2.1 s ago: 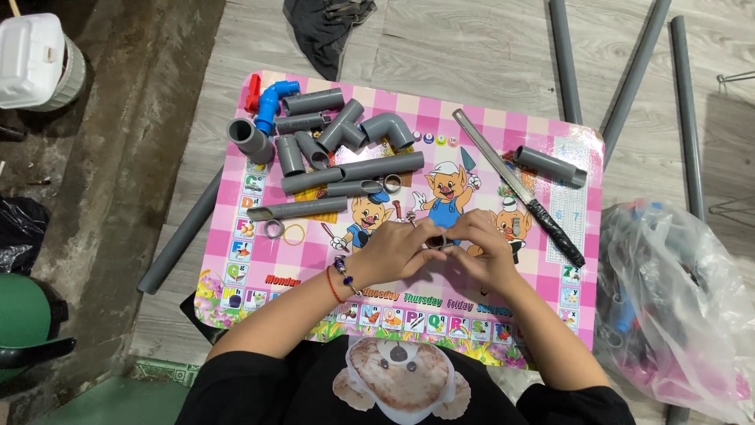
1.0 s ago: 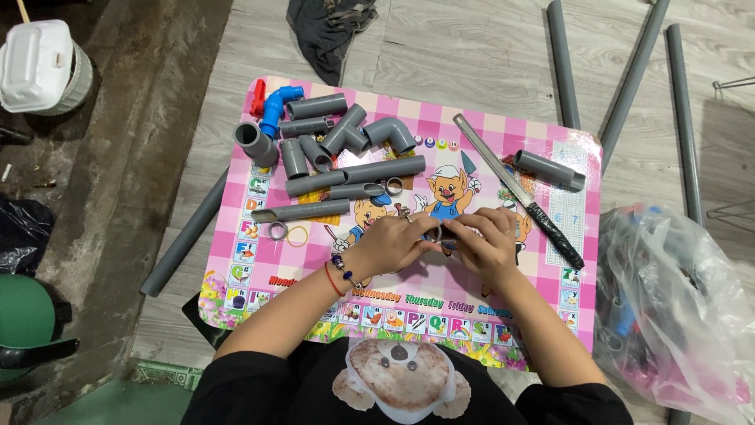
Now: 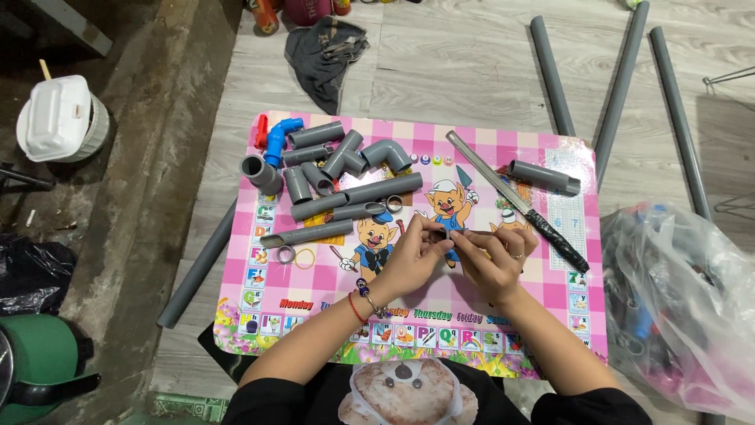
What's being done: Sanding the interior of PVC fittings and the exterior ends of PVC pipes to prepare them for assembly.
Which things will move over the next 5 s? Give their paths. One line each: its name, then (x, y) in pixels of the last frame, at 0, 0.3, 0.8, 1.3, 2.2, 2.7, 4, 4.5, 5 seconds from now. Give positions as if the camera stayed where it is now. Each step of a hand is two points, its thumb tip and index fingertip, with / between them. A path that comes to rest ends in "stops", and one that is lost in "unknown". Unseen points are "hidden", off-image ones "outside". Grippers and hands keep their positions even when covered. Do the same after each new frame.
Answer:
thin gray PVC ring: (447, 236) (439, 239) (439, 241) (440, 253) (427, 237) (435, 242) (442, 259) (432, 234) (435, 241)
folded brown sandpaper: (462, 237) (451, 240) (453, 243) (455, 253) (466, 234) (453, 240) (454, 253) (474, 223) (453, 239)
left hand: (449, 241)/(440, 228) (445, 251)/(431, 233) (443, 252)/(433, 237) (448, 267)/(437, 249) (426, 229)/(433, 245) (442, 251)/(435, 233) (443, 265)/(442, 252) (435, 245)/(433, 223) (433, 248)/(435, 232)
right hand: (459, 233)/(452, 236) (446, 240)/(442, 236) (447, 246)/(445, 233) (444, 260)/(445, 248) (457, 240)/(452, 235) (453, 237)/(447, 232) (448, 258)/(440, 251) (466, 235)/(466, 213) (454, 239)/(449, 223)

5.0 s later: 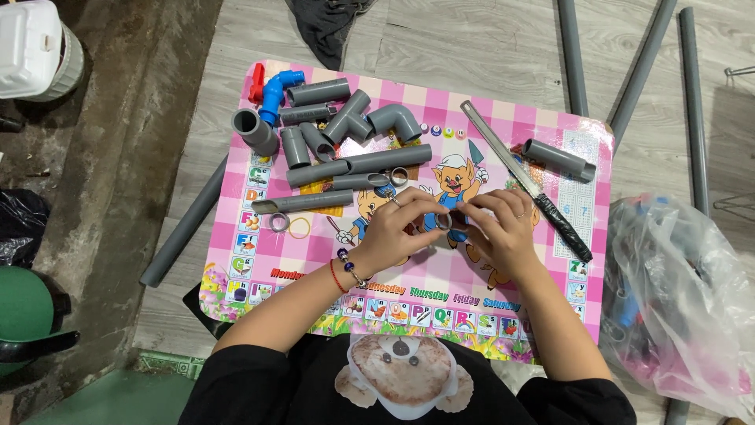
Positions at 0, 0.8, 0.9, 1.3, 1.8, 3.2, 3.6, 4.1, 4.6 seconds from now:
thin gray PVC ring: (444, 221) (452, 234) (449, 231) (446, 230) (462, 239) (442, 219) (441, 219) (440, 220) (440, 227)
folded brown sandpaper: (461, 220) (464, 231) (463, 228) (465, 226) (478, 236) (458, 222) (454, 222) (455, 226) (453, 228)
left hand: (440, 228)/(445, 212) (447, 238)/(455, 227) (445, 235)/(453, 223) (443, 235)/(449, 221) (451, 239)/(458, 234) (447, 233)/(435, 215) (447, 227)/(432, 217) (447, 229)/(430, 221) (454, 237)/(432, 225)
right hand: (462, 220)/(459, 203) (465, 228)/(455, 219) (463, 228)/(456, 216) (465, 229)/(457, 218) (473, 240)/(458, 231) (452, 234)/(454, 209) (447, 237)/(448, 210) (436, 247)/(443, 211) (443, 239)/(441, 218)

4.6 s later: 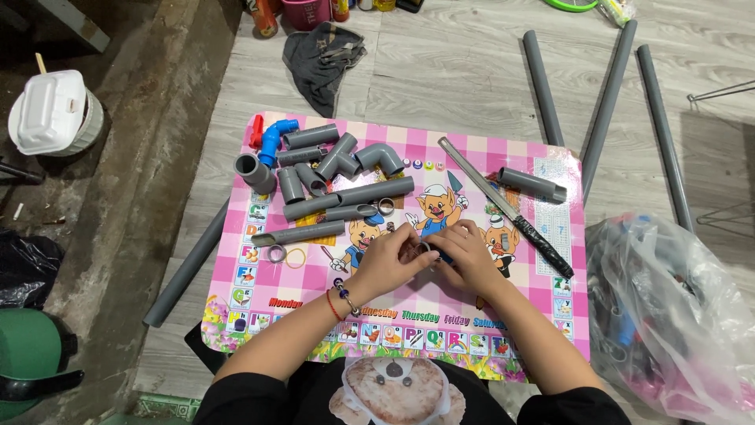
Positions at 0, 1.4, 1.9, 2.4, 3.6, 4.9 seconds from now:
folded brown sandpaper: (436, 249) (436, 247) (436, 247) (435, 246) (441, 254) (453, 239)
left hand: (436, 256)/(416, 247) (435, 256)/(421, 241) (434, 256)/(421, 241) (435, 256)/(421, 240) (434, 265)/(435, 245) (429, 240)/(421, 257)
right hand: (428, 260)/(425, 240) (424, 265)/(423, 236) (424, 264)/(422, 235) (423, 263)/(423, 234) (447, 258)/(431, 249) (438, 244)/(431, 241)

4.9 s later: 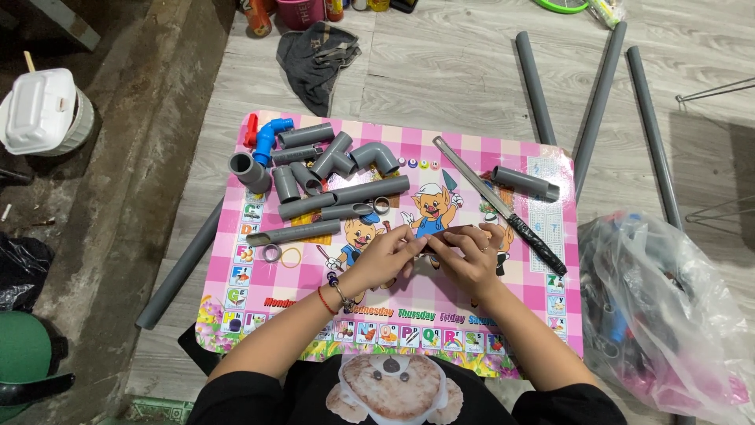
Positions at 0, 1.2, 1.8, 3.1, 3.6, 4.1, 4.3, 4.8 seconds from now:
thin gray PVC ring: (421, 240) (418, 237) (420, 237) (418, 235) (418, 248) (424, 255) (418, 245) (414, 235)
folded brown sandpaper: (448, 237) (434, 239) (438, 240) (433, 237) (436, 248) (448, 260) (444, 255) (430, 241)
left hand: (424, 239)/(416, 256) (422, 244)/(415, 233) (425, 242)/(421, 245) (421, 236)/(413, 250) (424, 261)/(410, 247) (427, 265)/(428, 247) (425, 258)/(419, 239) (411, 227)/(406, 258)
right hand: (433, 242)/(426, 240) (426, 248)/(433, 230) (435, 240)/(432, 232) (432, 243)/(425, 231) (429, 253)/(422, 243) (437, 261)/(427, 262) (435, 254)/(426, 247) (436, 236)/(433, 231)

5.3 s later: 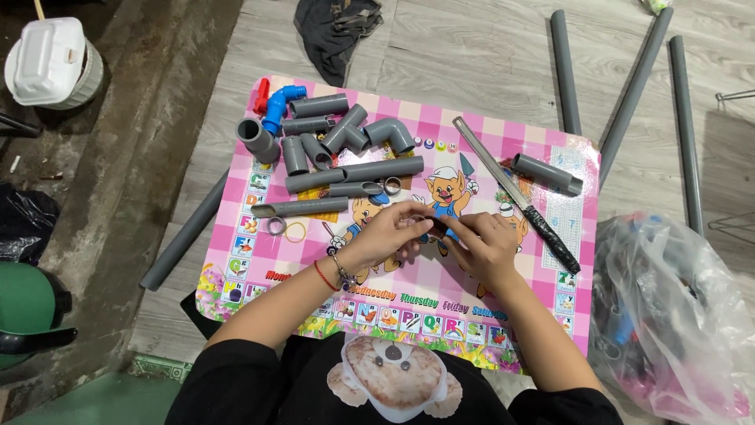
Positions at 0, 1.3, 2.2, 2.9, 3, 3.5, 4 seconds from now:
thin gray PVC ring: (429, 220) (427, 218) (429, 226) (428, 217) (431, 220) (431, 223) (435, 243)
folded brown sandpaper: (442, 227) (479, 214) (450, 225) (451, 222) (447, 221) (444, 225) (456, 246)
left hand: (430, 225)/(430, 216) (425, 229)/(426, 207) (428, 230)/(436, 218) (430, 230)/(424, 197) (432, 229)/(429, 204) (433, 234)/(429, 212) (436, 247)/(445, 232)
right hand: (442, 229)/(443, 217) (491, 215)/(463, 216) (455, 229)/(443, 221) (443, 228)/(449, 214) (446, 227)/(450, 213) (454, 223)/(448, 220) (446, 252)/(440, 240)

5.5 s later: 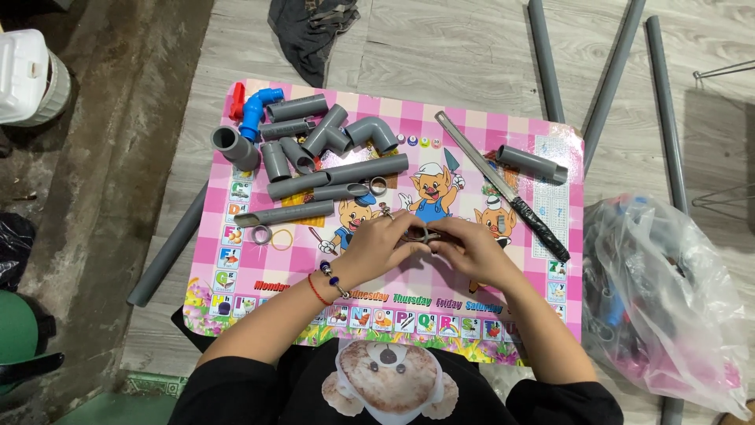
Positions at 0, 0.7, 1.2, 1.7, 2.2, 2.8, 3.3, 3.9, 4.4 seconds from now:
folded brown sandpaper: (438, 236) (431, 231) (445, 243) (437, 236) (449, 236) (415, 228) (450, 241) (429, 228) (447, 237)
left hand: (424, 247)/(422, 226) (427, 237)/(416, 225) (430, 260)/(426, 245) (426, 237)/(415, 227) (425, 246)/(429, 230) (422, 238)/(423, 215) (424, 249)/(433, 230) (423, 235)/(420, 213) (425, 247)/(417, 204)
right hand: (431, 246)/(421, 227) (429, 235)/(423, 225) (431, 251)/(421, 245) (428, 238)/(422, 225) (433, 245)/(428, 229) (433, 232)/(429, 221) (441, 249)/(431, 240) (434, 226)/(425, 227) (432, 247)/(434, 234)

